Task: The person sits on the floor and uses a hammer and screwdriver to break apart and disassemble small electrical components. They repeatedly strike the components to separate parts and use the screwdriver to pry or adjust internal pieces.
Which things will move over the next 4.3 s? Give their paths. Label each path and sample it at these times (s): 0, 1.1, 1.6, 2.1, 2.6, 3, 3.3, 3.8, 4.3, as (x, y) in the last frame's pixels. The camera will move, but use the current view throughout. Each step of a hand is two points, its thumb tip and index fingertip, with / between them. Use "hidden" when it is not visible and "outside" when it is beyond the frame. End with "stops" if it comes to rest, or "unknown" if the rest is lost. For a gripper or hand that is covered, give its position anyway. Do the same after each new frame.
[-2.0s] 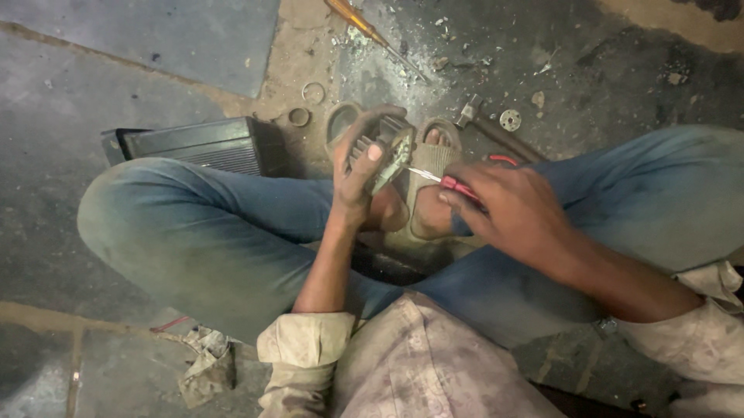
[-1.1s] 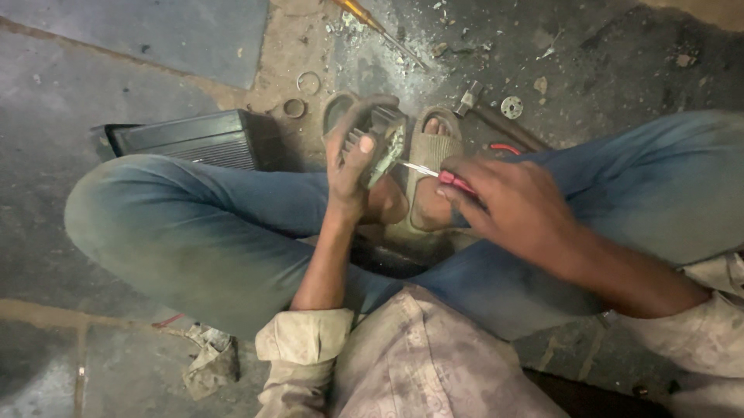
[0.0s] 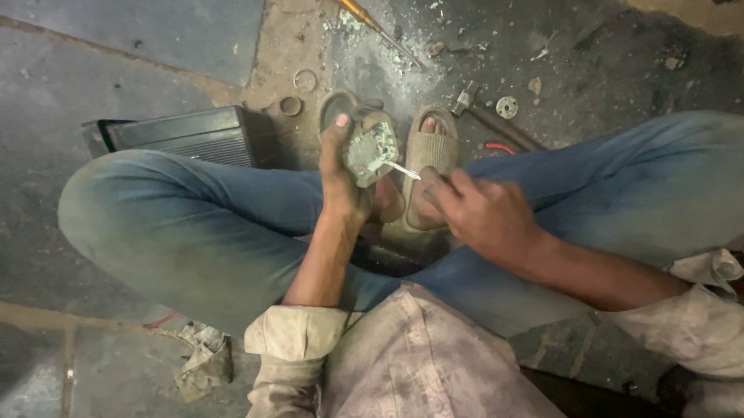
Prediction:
red-handled screwdriver: (423, 180) (432, 183) (463, 162) (508, 138) (516, 133) (515, 113) (527, 117) (501, 131) (369, 107)
finned metal electrical component: (372, 149) (374, 147) (332, 110) (357, 118) (394, 118) (394, 117) (408, 105) stops
left hand: (341, 119)/(375, 108) (339, 116)/(379, 107) (344, 94)/(322, 80) (349, 92)/(349, 92) (390, 100)/(376, 78) (377, 107)/(370, 101) (388, 51)/(386, 36) (486, 152)/(491, 111) (380, 118)/(362, 99)
right hand: (439, 204)/(431, 175) (435, 199)/(432, 174) (458, 178)/(458, 150) (500, 154)/(509, 122) (515, 153)/(532, 113) (523, 146)/(540, 103) (537, 135)/(556, 103) (539, 147)/(562, 98) (685, 73)/(685, 71)

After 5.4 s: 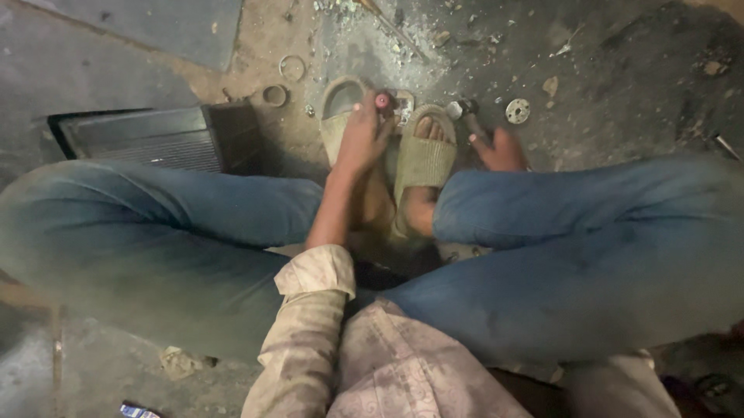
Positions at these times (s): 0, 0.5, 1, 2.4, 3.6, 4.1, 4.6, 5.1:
red-handled screwdriver: (382, 102) (381, 98) (383, 100) (402, 111) (379, 103) (381, 104) (382, 105) (388, 107)
hammer: (480, 131) (480, 127) (480, 126) hidden (478, 109) (472, 120) stops
left hand: (391, 120)/(382, 99) (391, 117)/(380, 96) (393, 118)/(383, 91) (400, 130)/(405, 106) (392, 120)/(392, 105) (389, 118)/(385, 100) (388, 116)/(388, 101) (392, 121)/(391, 104)
right hand: (475, 135)/(493, 128) (468, 139)/(487, 133) (466, 144)/(486, 136) (718, 101)/outside (456, 129)/(468, 97) (455, 136)/(468, 106) stops

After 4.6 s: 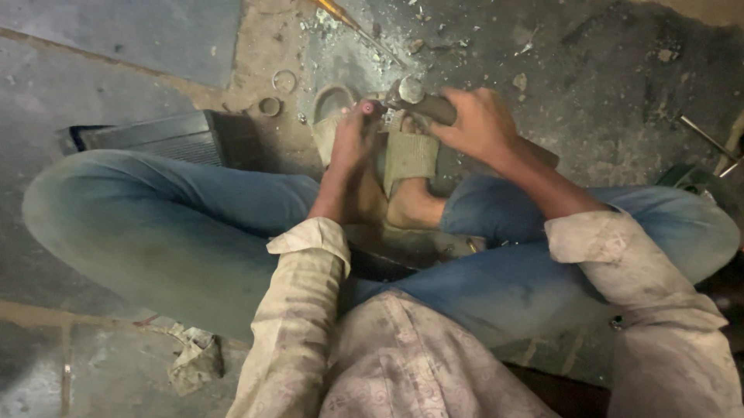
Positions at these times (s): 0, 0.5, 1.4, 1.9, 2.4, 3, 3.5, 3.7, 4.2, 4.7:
red-handled screwdriver: (369, 109) (375, 111) (379, 116) (374, 107) (375, 111) (374, 111) (387, 114) (386, 119) stops
left hand: (375, 119)/(374, 105) (380, 123)/(377, 108) (387, 127)/(387, 110) (383, 121)/(378, 106) (381, 124)/(377, 110) (379, 124)/(375, 109) (387, 123)/(387, 112) (389, 126)/(384, 120) (391, 125)/(388, 119) (391, 127)/(392, 118)
right hand: (431, 125)/(441, 105) (431, 125)/(441, 100) (416, 132)/(425, 102) (420, 118)/(433, 94) (423, 121)/(437, 101) (422, 121)/(437, 106) (423, 121)/(436, 99) (421, 127)/(427, 101) (423, 128)/(432, 107) (433, 129)/(442, 109)

